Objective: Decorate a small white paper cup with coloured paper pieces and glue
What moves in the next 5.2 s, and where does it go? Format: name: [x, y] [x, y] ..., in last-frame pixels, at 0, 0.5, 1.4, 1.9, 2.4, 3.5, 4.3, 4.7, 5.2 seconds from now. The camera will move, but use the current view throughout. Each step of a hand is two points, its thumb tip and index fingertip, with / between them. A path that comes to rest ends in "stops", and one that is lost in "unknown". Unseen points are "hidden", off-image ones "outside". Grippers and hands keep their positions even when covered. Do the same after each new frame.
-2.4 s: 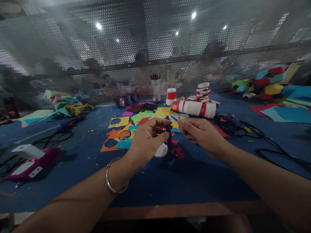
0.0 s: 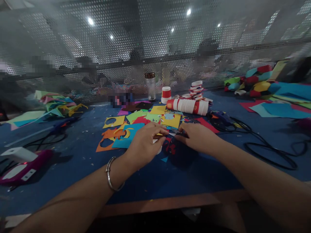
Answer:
slim translucent pen: hidden hidden [225, 152] [219, 163] stops
left hand: [164, 137]/[169, 135] [182, 152]/[188, 154] [189, 183]/[194, 173] [199, 195]/[193, 175] [196, 183]/[193, 181] [195, 179]/[195, 177] [195, 184]/[193, 181] stops
right hand: [176, 136]/[180, 135] [200, 125]/[199, 127] [208, 144]/[207, 146] [203, 155]/[200, 158] [203, 155]/[200, 164] [201, 156]/[199, 166] [202, 156]/[201, 167] stops

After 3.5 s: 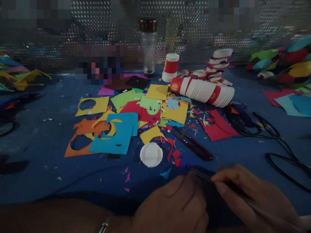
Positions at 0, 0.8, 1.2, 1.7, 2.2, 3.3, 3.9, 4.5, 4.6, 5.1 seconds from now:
left hand: [208, 213]/[202, 198] [204, 213]/[198, 202] [206, 214]/[197, 203] [207, 214]/[198, 204] [211, 216]/[199, 206] [206, 215]/[200, 201] [209, 216]/[203, 199] [205, 214]/[201, 200] [206, 214]/[201, 199] [205, 213]/[200, 203]

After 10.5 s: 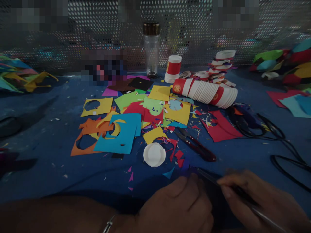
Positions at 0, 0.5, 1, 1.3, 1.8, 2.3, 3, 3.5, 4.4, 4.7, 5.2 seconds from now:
slim translucent pen: [245, 201] [245, 201] [245, 201] [245, 202] [245, 202] [244, 202] [243, 203] [243, 203] [243, 202] [248, 198] [252, 193]
left hand: [211, 213]/[204, 206] [213, 216]/[205, 204] [209, 214]/[202, 204] [212, 217]/[203, 204] [208, 216]/[202, 205] [208, 215]/[203, 203] [209, 214]/[203, 205] [215, 216]/[204, 203] [214, 218]/[202, 206] [214, 217]/[202, 205] [212, 222]/[202, 201]
right hand: [224, 184]/[216, 189] [224, 185]/[216, 190] [224, 184]/[216, 189] [224, 185]/[216, 190] [224, 186]/[217, 190] [223, 186]/[214, 191] [223, 186]/[215, 189] [222, 186]/[214, 190] [224, 186]/[215, 189] [230, 186]/[221, 187] [233, 176]/[224, 177]

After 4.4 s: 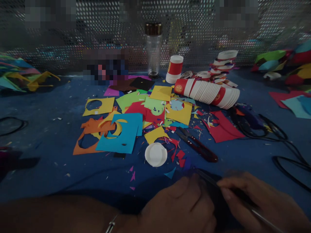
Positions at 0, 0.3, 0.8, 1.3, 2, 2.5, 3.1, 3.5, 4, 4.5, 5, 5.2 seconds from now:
dark blue paper cutout: [188, 166] [188, 165] [188, 165] [186, 167] hidden hidden hidden [161, 144] [160, 142] [161, 146] stops
slim translucent pen: [245, 203] [250, 199] [254, 194] [240, 170] [230, 172] stops
small white cut-down paper cup: [156, 155] [156, 155] [156, 155] [156, 155] [156, 155] [156, 155] [156, 157] [155, 164] [157, 160] [156, 163] [158, 168] [158, 167]
left hand: [215, 219]/[203, 207] [215, 218]/[204, 205] [214, 222]/[204, 201] outside/[207, 196] [197, 190]/[194, 174] [165, 137]/[169, 133] [158, 145]/[154, 142] [150, 149]/[146, 149] [148, 139]/[152, 136] [154, 147]/[145, 148] [152, 146]/[139, 154] [142, 128]/[137, 133]
right hand: [225, 186]/[216, 190] [232, 187]/[223, 188] [235, 177]/[225, 178] [226, 161]/[214, 156] [221, 147]/[210, 141] [198, 139]/[192, 139] [181, 134]/[180, 136] [171, 147]/[170, 144] [166, 148]/[168, 145] [173, 142]/[172, 143] [172, 142]/[175, 144] [180, 135]/[183, 138]

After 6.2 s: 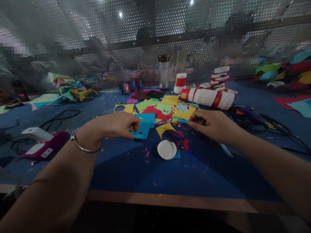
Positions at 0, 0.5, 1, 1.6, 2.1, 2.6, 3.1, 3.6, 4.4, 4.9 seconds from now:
dark-handled thread snips: [201, 135] [201, 135] [201, 135] [201, 135] [201, 135] [201, 135] [201, 135] [201, 135] [202, 131] [193, 125]
bright blue paper sheet with cutouts: [141, 128] [140, 124] [141, 125] [141, 123] [144, 122] [135, 128] stops
small black paper piece: hidden hidden hidden hidden hidden [146, 121] [154, 116] [162, 116] [167, 117] [173, 119]
left hand: [131, 138]/[133, 135] [138, 126]/[137, 126] [137, 133]/[145, 133] [145, 123]/[149, 116] [151, 128]/[150, 122] [145, 121]/[143, 121] [152, 115]/[150, 110] [162, 117]/[159, 113] [168, 117]/[161, 117] [172, 119]/[165, 119]
right hand: [189, 123]/[191, 126] [189, 124]/[191, 126] [189, 125]/[190, 127] [188, 125]/[190, 127] [188, 125]/[190, 127] [189, 123]/[191, 126] [199, 116]/[201, 118] [206, 121]/[210, 123] [199, 129]/[202, 130] [192, 127]/[191, 126]

